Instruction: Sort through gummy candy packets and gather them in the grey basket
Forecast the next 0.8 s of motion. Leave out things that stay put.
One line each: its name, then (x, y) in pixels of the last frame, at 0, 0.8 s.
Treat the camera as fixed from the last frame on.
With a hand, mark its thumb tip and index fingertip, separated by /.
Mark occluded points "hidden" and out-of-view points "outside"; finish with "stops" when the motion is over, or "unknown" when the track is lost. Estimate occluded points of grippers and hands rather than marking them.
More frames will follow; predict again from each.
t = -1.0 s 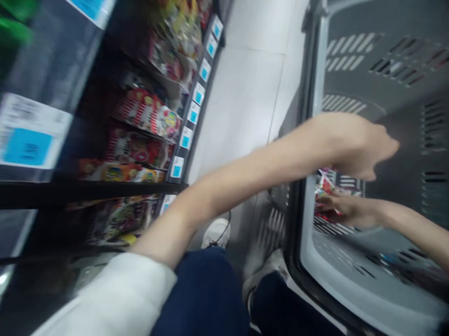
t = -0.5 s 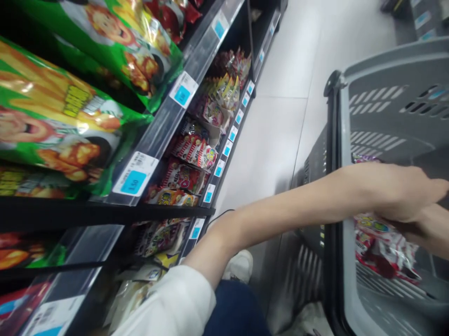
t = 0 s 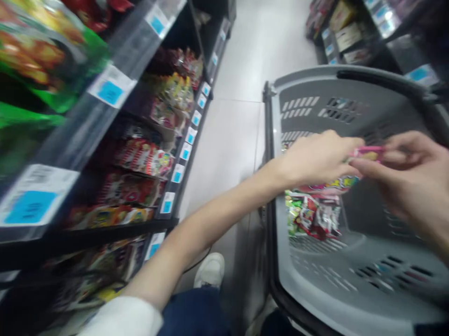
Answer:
pink gummy candy packet: (342, 177) (358, 130)
left hand: (363, 171)/(353, 163) (405, 96)/(356, 119)
right hand: (352, 160)/(383, 154) (344, 176)/(346, 160)

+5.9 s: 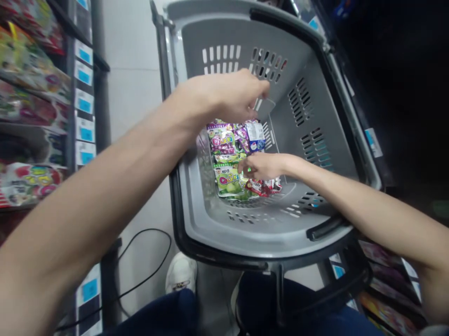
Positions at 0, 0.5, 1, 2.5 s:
red strawberry gummy packet: (267, 186) hidden hidden (281, 95)
left hand: (267, 125)/(261, 111) (262, 121)/(271, 111) (256, 113)/(261, 105) (272, 25)/(286, 21)

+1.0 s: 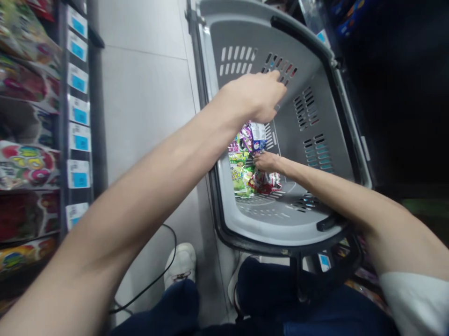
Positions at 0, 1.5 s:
left hand: (272, 114)/(275, 108) (306, 41)/(315, 39)

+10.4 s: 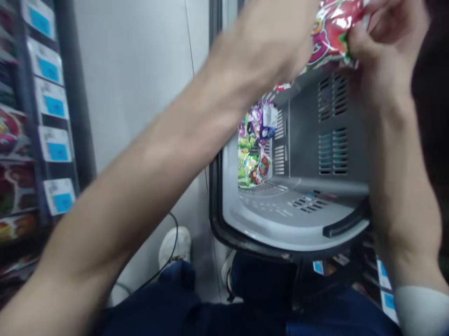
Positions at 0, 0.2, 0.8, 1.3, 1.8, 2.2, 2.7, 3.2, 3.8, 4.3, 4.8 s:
red strawberry gummy packet: (333, 33) outside outside outside outside outside outside outside outside outside outside
right hand: (346, 31)/(349, 26) outside outside (401, 1)/(378, 4) (347, 53)/(345, 19) (303, 96)/(294, 79) (305, 90)/(300, 76) (341, 49)/(334, 72) (326, 73)/(310, 90) (320, 71)/(314, 89) (362, 51)/(331, 80)

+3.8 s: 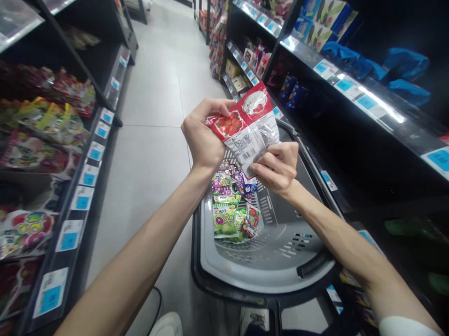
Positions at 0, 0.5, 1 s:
left hand: (229, 109)/(229, 117) (230, 106)/(233, 114) (233, 101)/(237, 103)
right hand: (249, 164)/(249, 168) (247, 163)/(251, 167) (256, 158)/(255, 164)

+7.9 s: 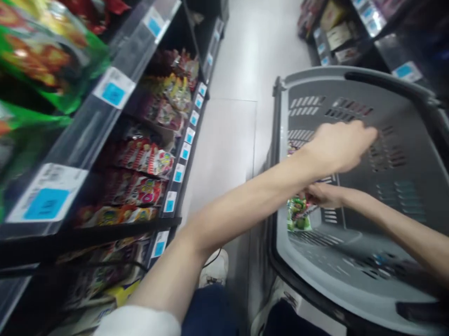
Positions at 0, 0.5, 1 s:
dark red gummy candy packet: hidden (349, 173) (403, 122)
left hand: (357, 148)/(362, 144) (391, 143)/(364, 126) (374, 154)/(387, 99)

